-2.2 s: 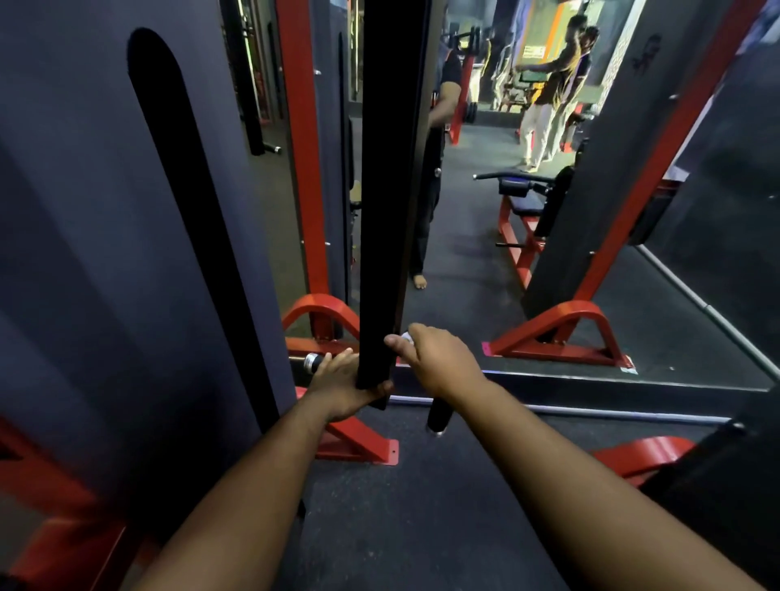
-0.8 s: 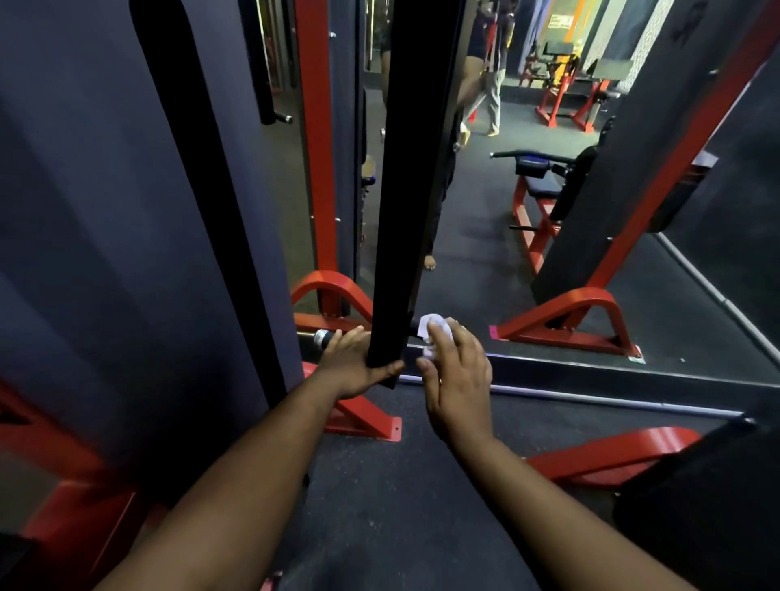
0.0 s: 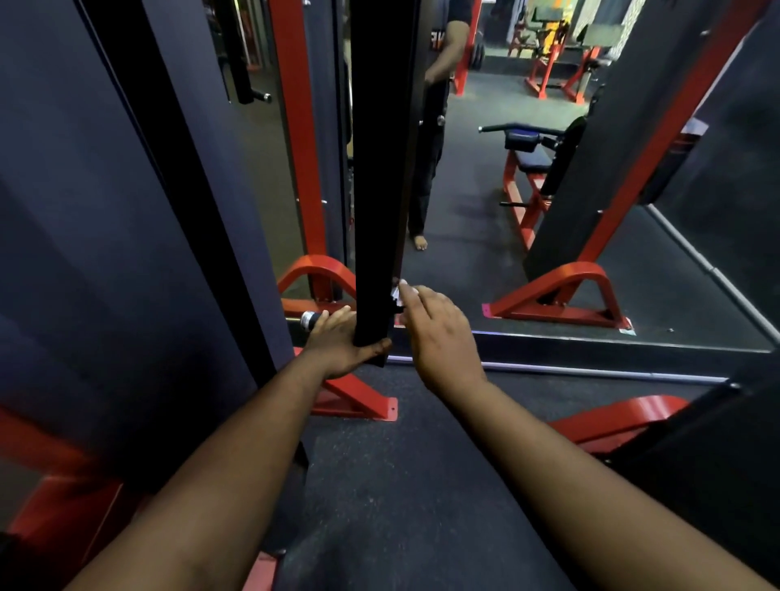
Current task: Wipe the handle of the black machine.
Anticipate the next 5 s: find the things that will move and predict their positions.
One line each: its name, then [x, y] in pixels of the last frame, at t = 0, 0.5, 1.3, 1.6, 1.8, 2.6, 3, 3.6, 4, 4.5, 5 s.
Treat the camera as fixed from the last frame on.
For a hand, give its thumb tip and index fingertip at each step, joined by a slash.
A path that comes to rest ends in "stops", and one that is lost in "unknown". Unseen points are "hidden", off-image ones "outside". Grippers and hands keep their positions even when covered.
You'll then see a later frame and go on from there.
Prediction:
crumpled white wipe: [397, 295] [408, 303] [432, 345] [426, 361] [429, 356] [420, 331] [403, 319] [450, 374] [428, 355] [421, 366] [420, 308]
left hand: [392, 339]/[372, 305] [390, 341]/[369, 308] [387, 344]/[366, 311] [385, 350]/[364, 319] [385, 352]/[363, 321] [383, 355]/[364, 329] [388, 350]/[368, 330] [385, 351]/[365, 322] [385, 351]/[364, 322] [384, 354]/[362, 324] [387, 348]/[365, 317]
right hand: [413, 321]/[411, 283] [422, 304]/[414, 291] [470, 297]/[429, 335] [461, 320]/[418, 371] [473, 296]/[425, 349] [415, 338]/[430, 301] [391, 341]/[419, 294] [414, 381]/[448, 355] [426, 342]/[426, 349] [416, 384]/[428, 366] [442, 354]/[419, 321]

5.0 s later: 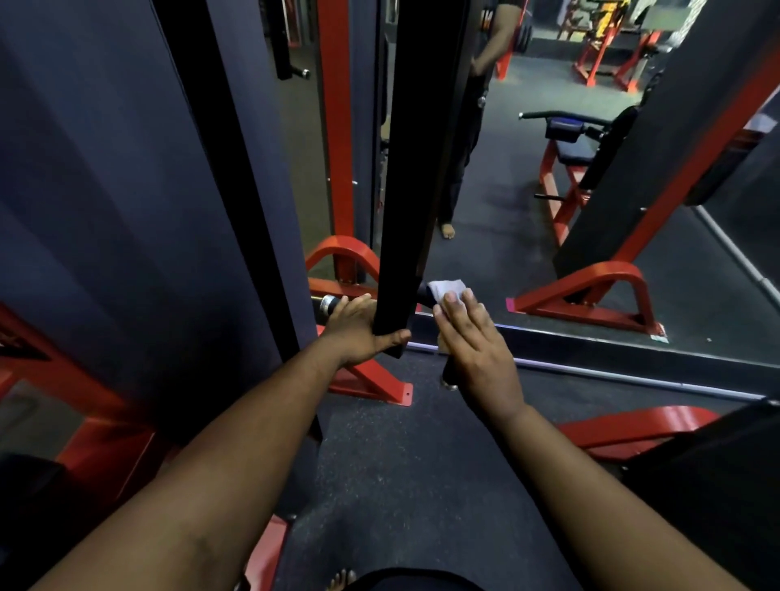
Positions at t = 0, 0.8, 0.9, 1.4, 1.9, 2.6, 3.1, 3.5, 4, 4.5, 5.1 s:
crumpled white wipe: [446, 291] [450, 322] [450, 315] [454, 373] [362, 319] [370, 359] [416, 408] [464, 403] [461, 342] [399, 285] [358, 297]
left hand: [409, 329]/[389, 298] [410, 327]/[392, 302] [410, 327]/[392, 301] [410, 329]/[392, 304] [344, 332]/[338, 294] [331, 342]/[332, 291] [383, 341]/[343, 304] [448, 341]/[378, 329] [454, 320]/[386, 318] [464, 270]/[415, 278] [425, 253]/[389, 302]
right hand: [465, 339]/[445, 303] [468, 357]/[446, 335] [463, 353]/[445, 327] [474, 406]/[452, 388] [375, 358]/[353, 329] [377, 386]/[360, 368] [422, 407]/[402, 400] [474, 402]/[450, 404] [460, 342]/[455, 344] [404, 285]/[391, 278] [372, 309]/[376, 311]

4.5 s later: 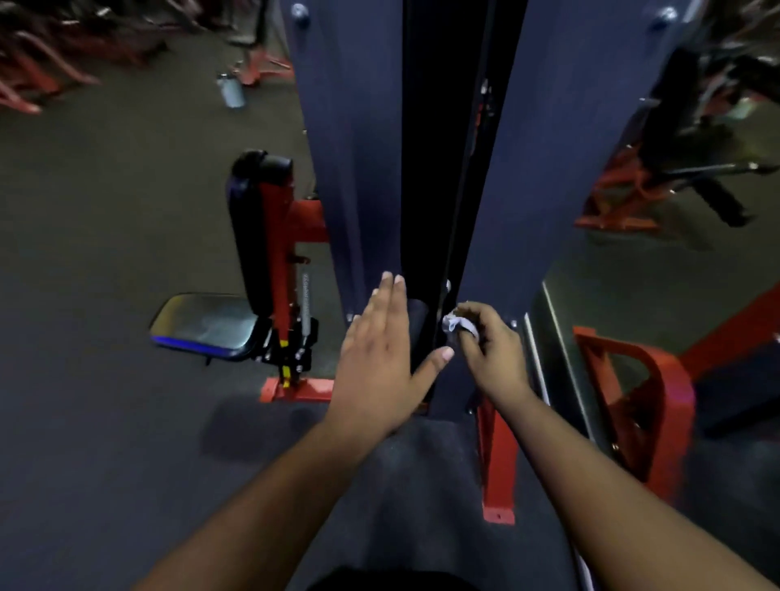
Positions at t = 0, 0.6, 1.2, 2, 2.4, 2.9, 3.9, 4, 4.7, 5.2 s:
crumpled white wipe: [459, 324] [440, 297] [424, 288] [422, 291] [439, 288] [444, 313] [408, 284] [413, 292] [419, 295] [432, 304]
left hand: [449, 347]/[396, 277] [458, 299]/[375, 270] [417, 307]/[362, 287] [419, 315]/[371, 294] stops
right hand: [466, 333]/[460, 311] [444, 322]/[428, 316] [432, 304]/[414, 288] [428, 314]/[408, 301] [447, 289]/[433, 294] [449, 305]/[437, 315] [419, 304]/[400, 301] [426, 317]/[401, 302] [427, 318]/[405, 304] [436, 334]/[418, 312]

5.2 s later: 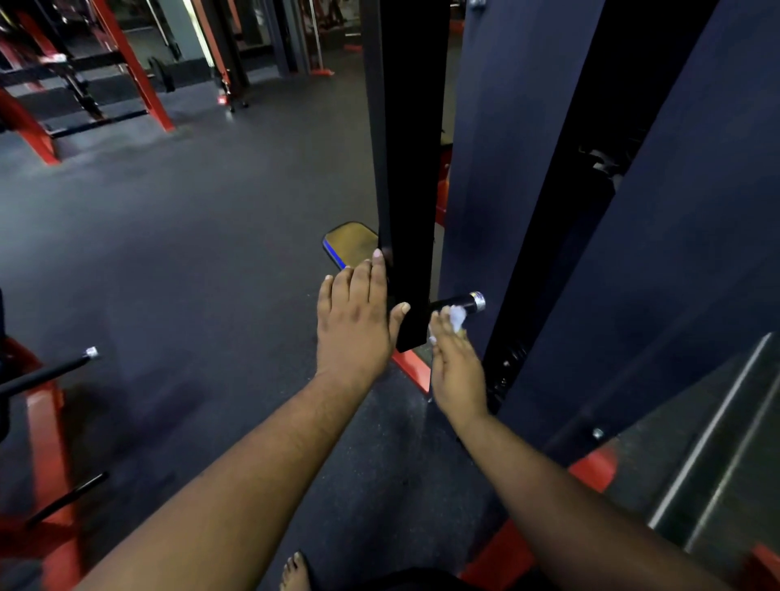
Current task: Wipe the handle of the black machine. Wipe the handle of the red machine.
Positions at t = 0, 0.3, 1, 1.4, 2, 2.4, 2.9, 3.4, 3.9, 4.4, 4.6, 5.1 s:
crumpled white wipe: [455, 318] [482, 292] [461, 316] [434, 342] [309, 417] [185, 416] [116, 381] [100, 314] [13, 299] outside outside outside
left hand: [399, 300]/[367, 254] [401, 301]/[370, 255] [401, 299]/[371, 253] [394, 299]/[364, 251] [284, 388]/[262, 339] [149, 436]/[118, 408] [82, 405]/[61, 390] [71, 338]/[46, 340] [17, 323]/outside outside outside outside
right hand: [439, 345]/[436, 315] [475, 305]/[468, 288] [473, 302]/[461, 304] [441, 336]/[429, 331] [304, 406]/[307, 411] [176, 412]/[178, 416] [113, 378]/[112, 379] [95, 313]/[94, 313] [7, 300]/[6, 300] outside outside outside

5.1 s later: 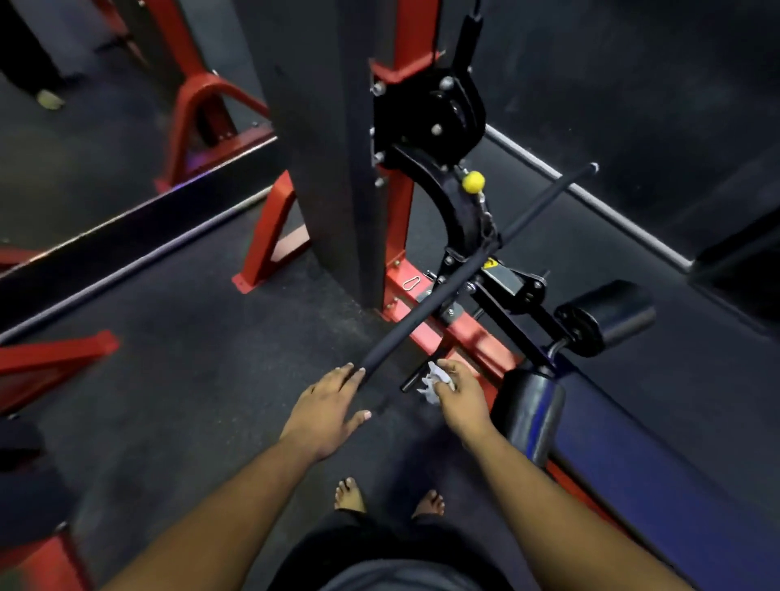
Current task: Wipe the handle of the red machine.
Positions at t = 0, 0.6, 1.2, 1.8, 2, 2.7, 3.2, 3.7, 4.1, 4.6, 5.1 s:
crumpled white wipe: [435, 381] [470, 263] [431, 300] [431, 301] [463, 266] [452, 280] [429, 311] [471, 263] [406, 321] [438, 299] [467, 272]
left hand: [369, 411]/[359, 366] [380, 368]/[376, 326] [379, 370]/[383, 331] [361, 380]/[390, 332] [360, 377]/[389, 333] [363, 379]/[387, 335] [379, 394]/[382, 341] [374, 400]/[377, 350] [372, 403]/[375, 352] [378, 391]/[374, 345] [367, 386]/[368, 345]
right hand: [437, 384]/[435, 368] [474, 267]/[470, 258] [435, 317]/[420, 300] [431, 325]/[412, 308] [472, 285]/[459, 266] [457, 296]/[452, 276] [423, 332]/[427, 311] [473, 287]/[461, 267] [413, 348]/[391, 335] [446, 326]/[422, 298] [469, 292]/[467, 273]

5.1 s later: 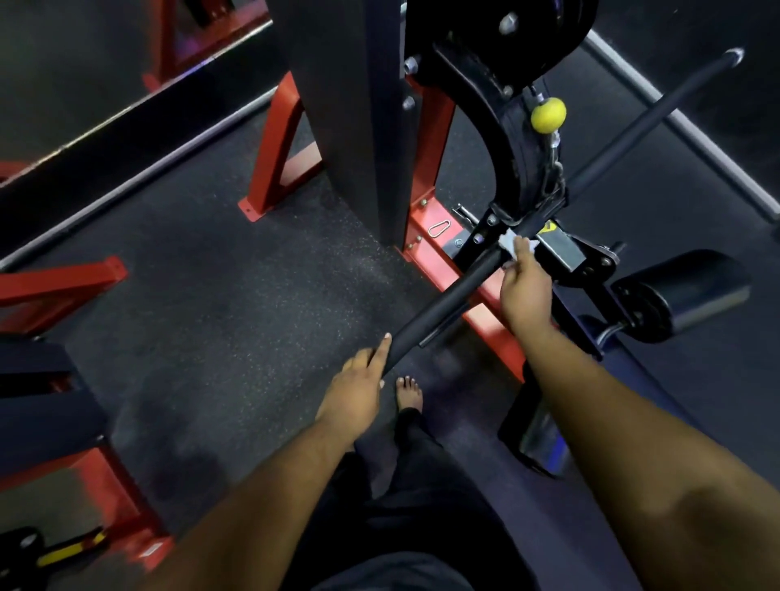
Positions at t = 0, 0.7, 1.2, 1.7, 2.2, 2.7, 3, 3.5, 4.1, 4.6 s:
crumpled white wipe: [517, 244] [510, 247] [427, 300] [425, 306] [436, 290] [367, 340] [378, 342] [360, 343] [334, 384] [368, 370]
left hand: [379, 379]/[382, 331] [377, 378]/[381, 331] [376, 380]/[382, 331] [358, 408]/[352, 375] [340, 423]/[331, 382] [337, 425]/[325, 390] [325, 440]/[321, 413] [322, 440]/[317, 406] [324, 440]/[318, 413] [365, 408]/[352, 397]
right hand: [516, 271]/[516, 244] [510, 281]/[503, 249] [430, 343]/[407, 323] [425, 347]/[405, 320] [451, 329]/[430, 302] [397, 374]/[371, 352] [384, 384]/[368, 360] [390, 382]/[362, 352] [365, 413]/[344, 394] [391, 384]/[370, 369]

